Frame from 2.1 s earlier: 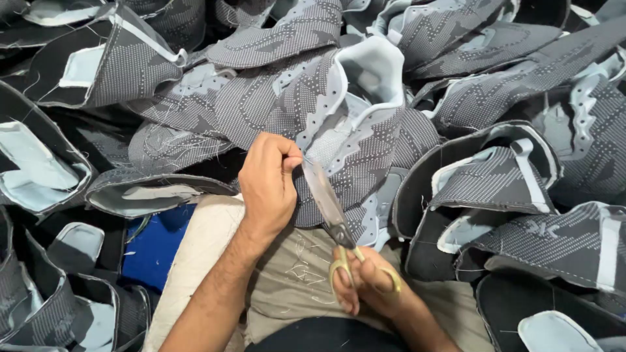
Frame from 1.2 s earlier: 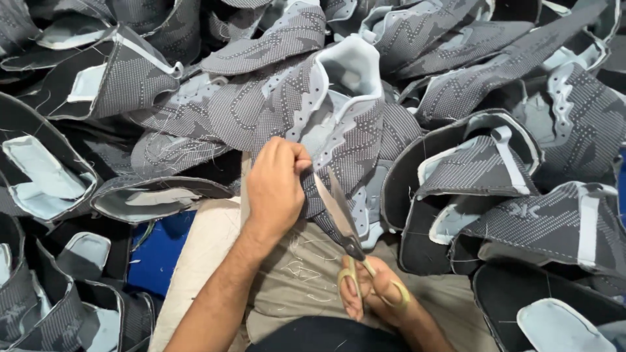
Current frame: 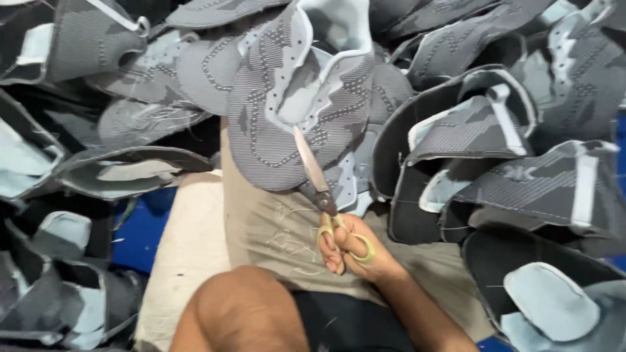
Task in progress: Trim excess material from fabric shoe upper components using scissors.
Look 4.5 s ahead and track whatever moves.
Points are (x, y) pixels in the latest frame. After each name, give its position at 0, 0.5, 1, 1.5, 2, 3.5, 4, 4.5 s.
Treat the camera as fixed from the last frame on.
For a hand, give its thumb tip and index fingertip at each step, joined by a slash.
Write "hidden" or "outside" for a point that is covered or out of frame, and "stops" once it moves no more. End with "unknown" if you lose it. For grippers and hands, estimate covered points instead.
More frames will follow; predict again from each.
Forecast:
yellow-handled scissors: (325, 201) (325, 191) (324, 186) (319, 188) (309, 193) (307, 189) (303, 191) (307, 195)
right hand: (342, 230)/(332, 242) (338, 218)/(331, 229) (334, 212)/(330, 225) (327, 217)/(326, 229) (319, 221)/(318, 234) (310, 220)/(314, 235) (307, 221)/(309, 235) (317, 235)/(313, 243)

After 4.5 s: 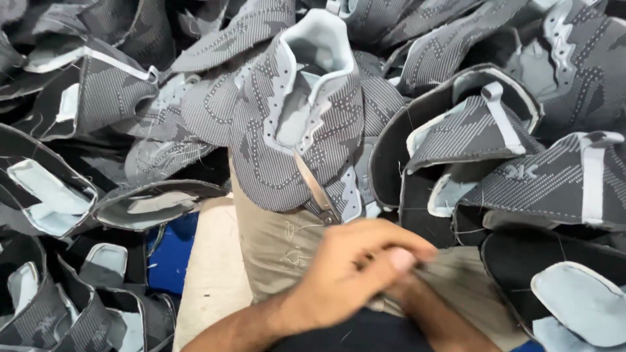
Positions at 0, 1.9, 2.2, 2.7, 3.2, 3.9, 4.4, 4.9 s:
yellow-handled scissors: (328, 213) (337, 217) (353, 225) (359, 226) (362, 204) (362, 205) (402, 232) (393, 256)
grey knit shoe upper: (295, 112) (295, 112) (295, 112) (295, 112) (303, 167) (292, 119) (337, 149) (347, 158)
left hand: (391, 247)/(405, 237) (274, 174)/(276, 169) (251, 161)/(258, 158) (276, 161)/(227, 131) (268, 215)/(251, 174) (320, 198)/(329, 175) (347, 233)/(348, 201) (348, 210)/(344, 185)
right hand: (339, 251)/(337, 259) (340, 249)/(346, 260) (363, 256)/(357, 269) (375, 257)/(362, 264) (382, 253)/(367, 246) (366, 238)/(364, 228) (395, 267)/(382, 271) (433, 296)/(395, 293)

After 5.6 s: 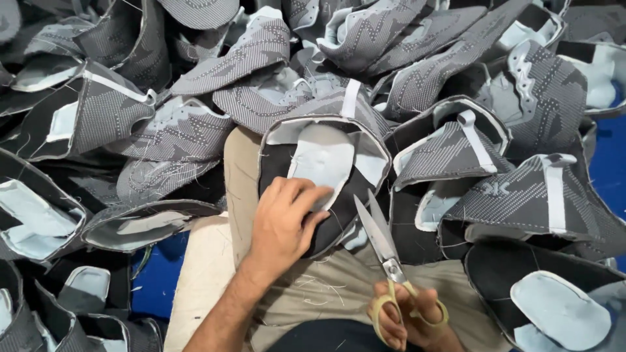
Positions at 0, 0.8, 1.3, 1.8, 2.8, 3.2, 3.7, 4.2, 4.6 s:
yellow-handled scissors: (393, 269) hidden hidden (359, 243) (359, 240) (367, 243) (359, 246) (361, 234) (359, 231)
grey knit shoe upper: (321, 171) (339, 135) (322, 147) (306, 159) (321, 173) (326, 179) (319, 184) stops
left hand: (324, 213)/(326, 193) (333, 183)/(337, 177) unknown

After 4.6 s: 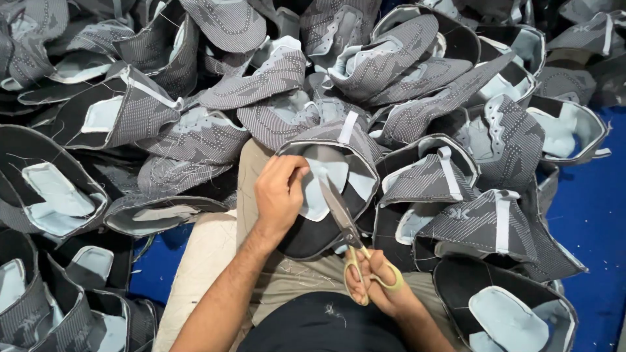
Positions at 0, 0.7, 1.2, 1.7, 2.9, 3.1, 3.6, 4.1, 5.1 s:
yellow-handled scissors: (351, 236) (346, 226) (356, 233) (349, 226) (380, 259) (350, 263) (353, 259) (351, 253) (368, 256)
left hand: (301, 171)/(303, 168) (312, 168)/(306, 167) (322, 174)/(315, 173) (319, 174)/(310, 174) (293, 206)/(296, 198) (262, 234)/(278, 231) (281, 235)/(268, 203) (281, 234)/(272, 209) (279, 237)/(281, 226)
right hand: (376, 253)/(353, 269) (368, 244)/(352, 266) (381, 253)/(356, 270) (367, 245)/(354, 268) (384, 293)/(377, 294) (356, 289)/(363, 298) (343, 287)/(359, 284) (353, 276)/(380, 265) (398, 274)/(375, 296)

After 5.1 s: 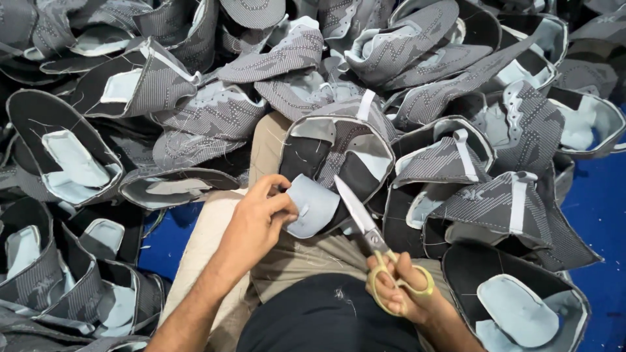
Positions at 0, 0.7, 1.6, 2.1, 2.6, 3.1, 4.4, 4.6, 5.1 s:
yellow-handled scissors: (376, 241) (370, 257) (350, 240) (324, 216) (363, 218) (396, 225) (371, 220) (376, 209) (394, 216)
grey knit shoe upper: (335, 164) (336, 164) (333, 167) (329, 173) (330, 176) (294, 147) (347, 232) stops
grey knit shoe upper: (276, 54) (276, 54) (276, 54) (276, 54) (276, 54) (276, 54) (276, 54) (298, 43) hidden
left hand: (289, 217)/(292, 206) (278, 194)/(277, 194) (296, 166)/(297, 157) (250, 160)/(246, 149) (270, 163)/(265, 149) (308, 208)/(314, 192) (292, 77)/(269, 28) (298, 69)/(279, 38) (394, 110)/(407, 66)
right hand: (406, 258)/(381, 281) (376, 285)/(373, 294) (366, 273)/(356, 276) (351, 229)/(328, 249) (353, 257)/(353, 259) (363, 254)/(371, 253) (354, 238)/(356, 240) (358, 231)/(359, 234) (373, 226)/(372, 230)

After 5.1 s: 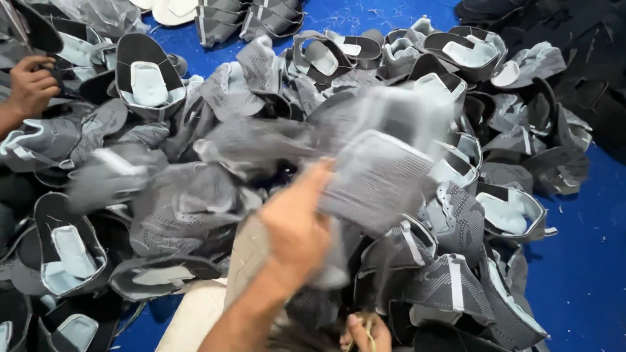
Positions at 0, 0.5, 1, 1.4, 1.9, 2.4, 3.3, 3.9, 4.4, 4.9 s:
yellow-handled scissors: (372, 305) (423, 321) (395, 306) (387, 310) (322, 304) (317, 259) (341, 306) (307, 326) (340, 309) (318, 308)
grey knit shoe upper: (381, 156) (381, 182) (315, 167) stops
grey knit shoe upper: (279, 193) (279, 193) (341, 243) (342, 240) (238, 189) (232, 202) (276, 214) (292, 224) (295, 224) (286, 237)
left hand: (331, 194)/(332, 168) (347, 220)/(337, 186) (306, 247)/(288, 199) (292, 241)/(304, 218) (227, 212)/(231, 192) (228, 241)/(235, 232) (260, 265)/(268, 232) (284, 257)/(269, 229) (270, 232)/(262, 225) (252, 245)/(242, 226)
right hand: (353, 317)/(353, 322) (391, 329)/(392, 333) (366, 316)/(369, 319) (360, 322)/(365, 321) (348, 338)/(314, 331) (312, 290)/(307, 301) (319, 331)/(322, 333) outside (323, 339)/(328, 331) (300, 323)/(305, 316)

